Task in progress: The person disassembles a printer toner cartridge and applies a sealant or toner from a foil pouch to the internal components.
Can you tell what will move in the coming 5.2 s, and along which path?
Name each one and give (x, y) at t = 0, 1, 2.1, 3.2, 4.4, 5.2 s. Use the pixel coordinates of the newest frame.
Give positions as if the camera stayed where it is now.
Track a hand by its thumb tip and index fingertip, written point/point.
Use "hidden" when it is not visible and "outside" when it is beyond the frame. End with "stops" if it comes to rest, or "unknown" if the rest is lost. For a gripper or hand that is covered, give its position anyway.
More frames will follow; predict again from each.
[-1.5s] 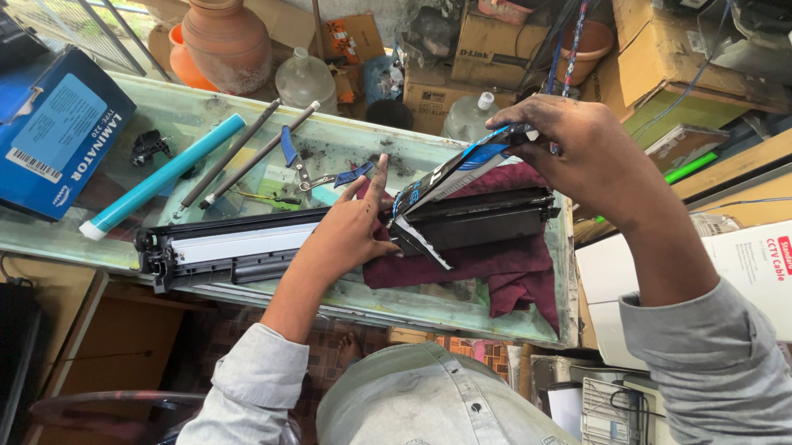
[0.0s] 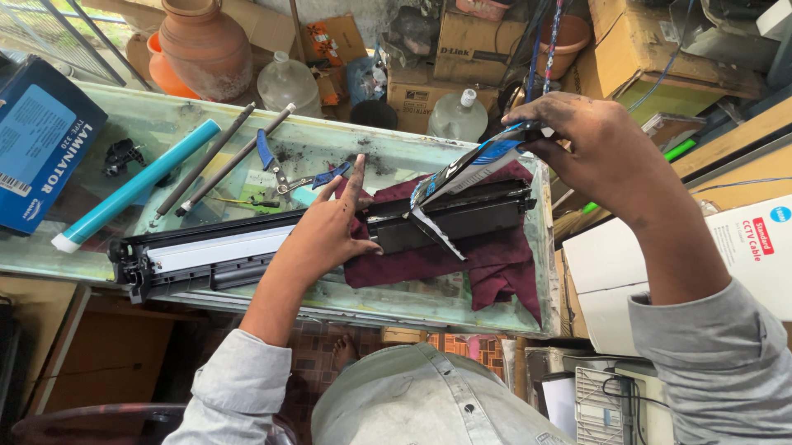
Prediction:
blue and silver foil toner pouch: (475, 166) (522, 162) (540, 160) (475, 168) (412, 174) (383, 178)
left hand: (380, 253)/(356, 152) (379, 252)/(361, 154) (379, 254)/(362, 155) (377, 250)/(357, 152) (376, 248)/(346, 148) (366, 245)/(348, 151)
right hand: (523, 148)/(511, 115) (574, 146)/(561, 113) (594, 145)/(584, 114) (523, 147)/(511, 116) (461, 153)/(435, 121) (429, 153)/(400, 124)

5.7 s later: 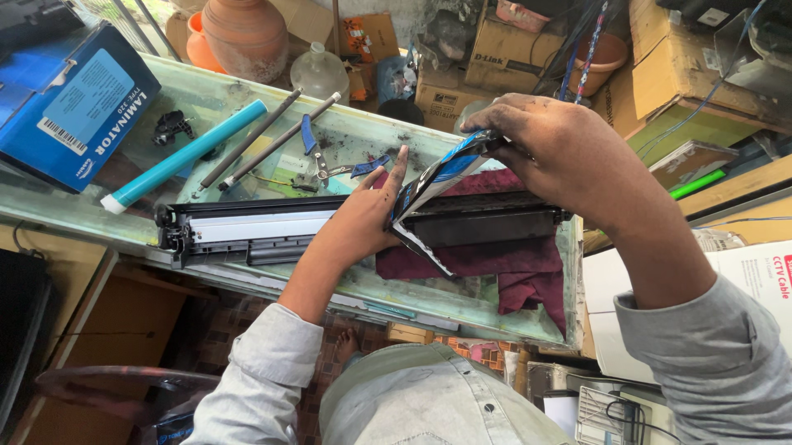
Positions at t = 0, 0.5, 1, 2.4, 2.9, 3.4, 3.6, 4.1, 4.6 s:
blue and silver foil toner pouch: (445, 173) (450, 170) (464, 172) (528, 174) (535, 173) (551, 175) (557, 175) (575, 170) (596, 167)
right hand: (490, 154)/(470, 122) (499, 156)/(475, 123) (516, 159)/(494, 122) (547, 168)/(542, 129) (556, 162)/(553, 127) (576, 161)/(571, 131) (583, 161)/(575, 130) (606, 159)/(599, 129) (628, 158)/(618, 128)

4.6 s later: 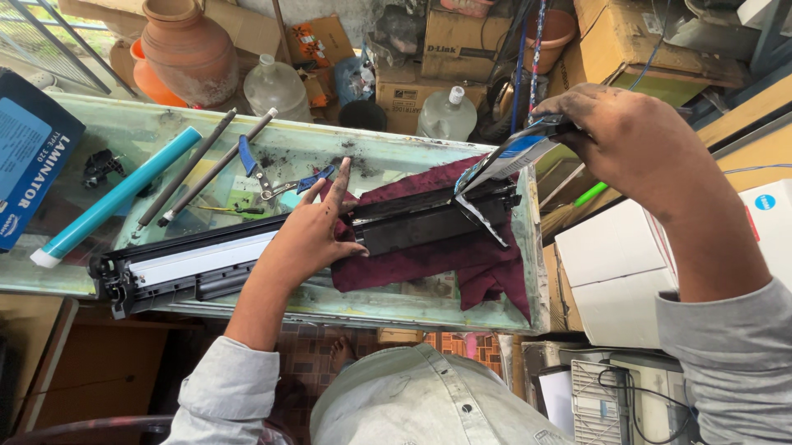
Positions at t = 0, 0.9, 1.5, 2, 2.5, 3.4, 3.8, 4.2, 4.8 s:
blue and silver foil toner pouch: (514, 153) (508, 157) (558, 135) (501, 96) (279, 75) (229, 165) stops
black toner hopper section: (433, 219) (435, 219) (433, 216) (425, 222) (442, 219) (403, 228) (432, 221) (428, 219) (434, 222)
left hand: (366, 256)/(342, 155) (366, 254)/(347, 156) (363, 254)/(352, 159) (358, 257)/(344, 163) (368, 254)/(363, 170) (375, 259)/(372, 185) (365, 259)/(364, 177) (355, 259)/(361, 174) (356, 264)/(358, 171)
right hand: (559, 136)/(544, 107) (561, 149)/(546, 111) (598, 151)/(598, 133) (541, 125)/(531, 110) (338, 91)/(336, 83) (269, 150)/(293, 123) (435, 105)/(438, 90) (517, 234)/(523, 178) (503, 231)/(506, 174)

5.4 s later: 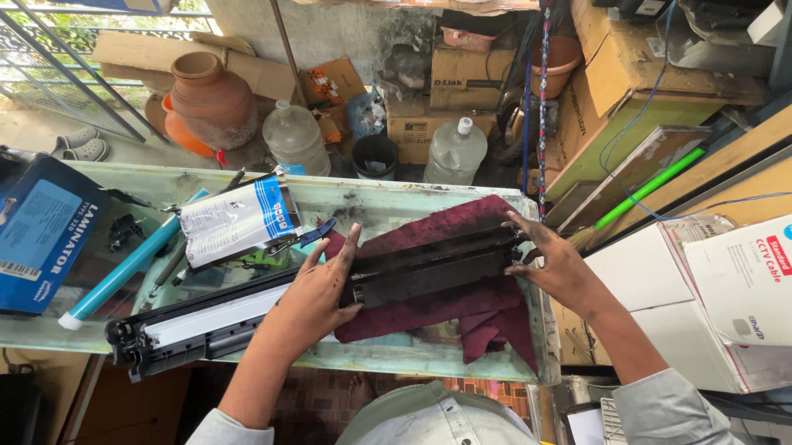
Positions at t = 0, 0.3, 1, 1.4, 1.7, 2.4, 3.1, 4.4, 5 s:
left hand: (358, 309)/(352, 223) (357, 310)/(350, 220) (357, 315)/(352, 223) (358, 312)/(355, 223) (357, 314)/(352, 227) (359, 313)/(353, 224) (362, 314)/(354, 230) (360, 321)/(366, 262) (362, 319)/(367, 262)

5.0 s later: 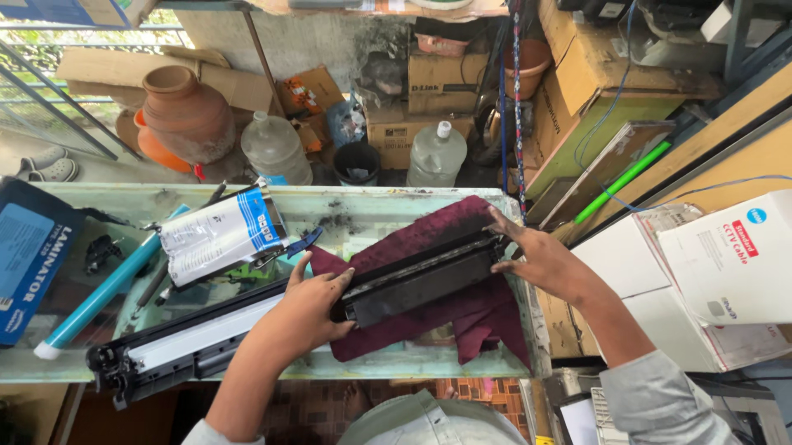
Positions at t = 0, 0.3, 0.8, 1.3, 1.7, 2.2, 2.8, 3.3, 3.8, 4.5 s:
left hand: (350, 325)/(352, 268) (350, 329)/(351, 270) (352, 327)/(355, 263) (352, 329)/(355, 266) (356, 327)/(357, 262) (357, 332)/(338, 244) (354, 326)/(329, 235) (350, 324)/(356, 266) (349, 329)/(359, 266) (350, 329)/(356, 272)
right hand: (493, 271)/(493, 201) (493, 269)/(496, 202) (495, 271)/(497, 205) (497, 273)/(500, 208) (496, 275)/(503, 209) (500, 277)/(511, 208) (497, 275)/(509, 206) (495, 277)/(499, 218) (494, 280)/(507, 214) (495, 275)/(495, 209)

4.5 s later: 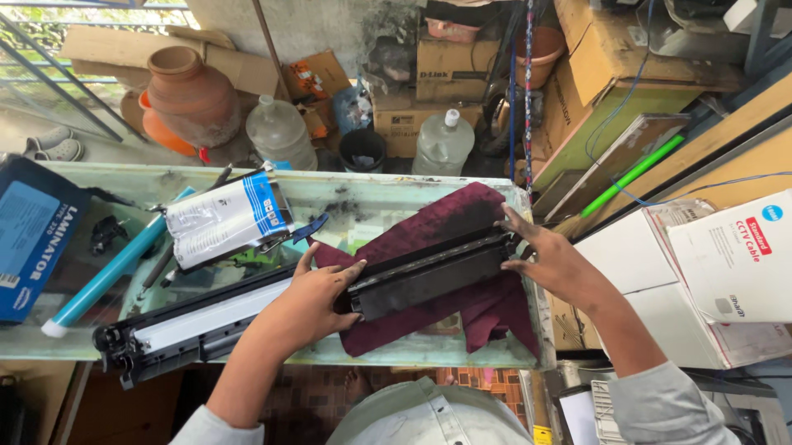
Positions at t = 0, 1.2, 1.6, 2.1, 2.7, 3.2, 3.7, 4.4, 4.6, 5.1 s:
black toner hopper section: (429, 276) (430, 272) (439, 269) (434, 273) (458, 292) (450, 281) (445, 276) (452, 278) (445, 275) (445, 273)
left hand: (354, 321)/(361, 263) (354, 322)/(358, 250) (360, 323)/(349, 244) (352, 318)/(343, 242) (374, 328)/(372, 271) (376, 331)/(358, 261) (373, 329)/(349, 257) (380, 333)/(351, 255) (378, 331)/(341, 252) (373, 329)/(344, 256)
right hand: (502, 269)/(504, 201) (499, 275)/(498, 207) (511, 274)/(513, 212) (506, 275)/(519, 208) (530, 294)/(546, 230) (522, 284)/(535, 217) (518, 275)/(534, 207) (519, 278)/(540, 208) (521, 276)/(541, 202) (518, 274)/(532, 207)

